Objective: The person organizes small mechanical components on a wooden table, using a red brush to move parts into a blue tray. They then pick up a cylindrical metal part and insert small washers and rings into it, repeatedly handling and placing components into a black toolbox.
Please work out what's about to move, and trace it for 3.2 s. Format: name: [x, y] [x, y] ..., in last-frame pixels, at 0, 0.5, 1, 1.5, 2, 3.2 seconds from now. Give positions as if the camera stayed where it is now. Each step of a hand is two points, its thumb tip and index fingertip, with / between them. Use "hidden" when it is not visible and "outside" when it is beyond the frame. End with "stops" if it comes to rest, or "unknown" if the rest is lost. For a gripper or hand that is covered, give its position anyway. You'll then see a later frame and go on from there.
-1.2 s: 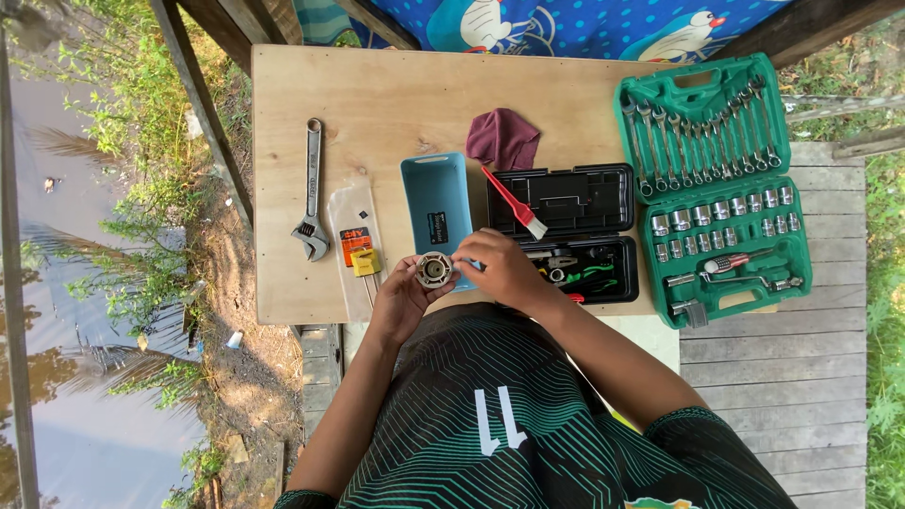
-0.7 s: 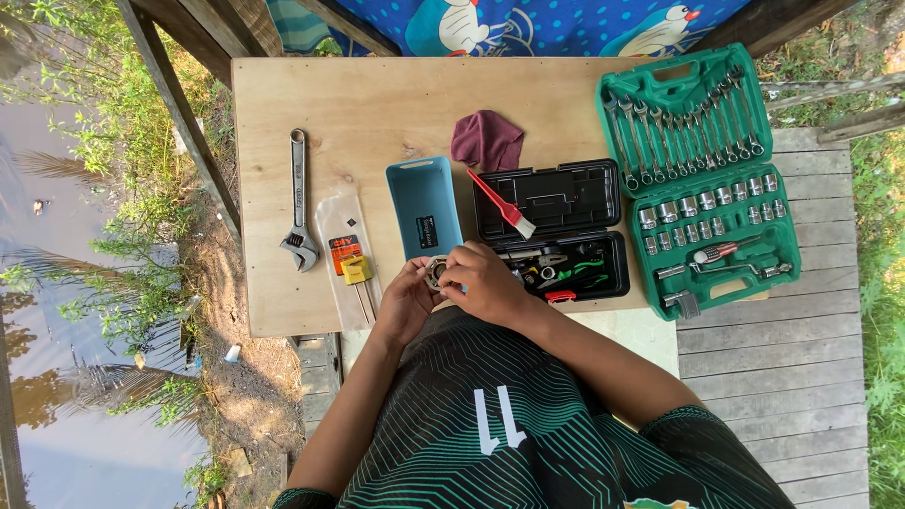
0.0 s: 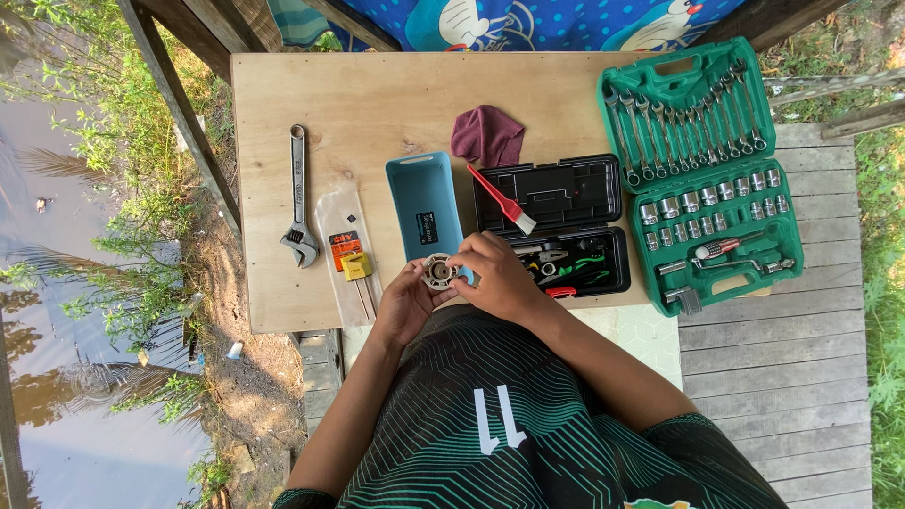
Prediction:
cylindrical metal part: [440, 271] [480, 277] [573, 221] [560, 209] [567, 209] [612, 204]
left hand: [419, 263]/[433, 261] [457, 265]/[472, 267] [449, 266]/[463, 270] [413, 277]/[427, 278] [417, 266]/[427, 266] [534, 254]/[514, 222]
right hand: [452, 285]/[452, 265] [482, 294]/[478, 251] [557, 236]/[577, 209] [548, 223]/[572, 200] [553, 222]/[581, 195] [663, 217]/[642, 189]

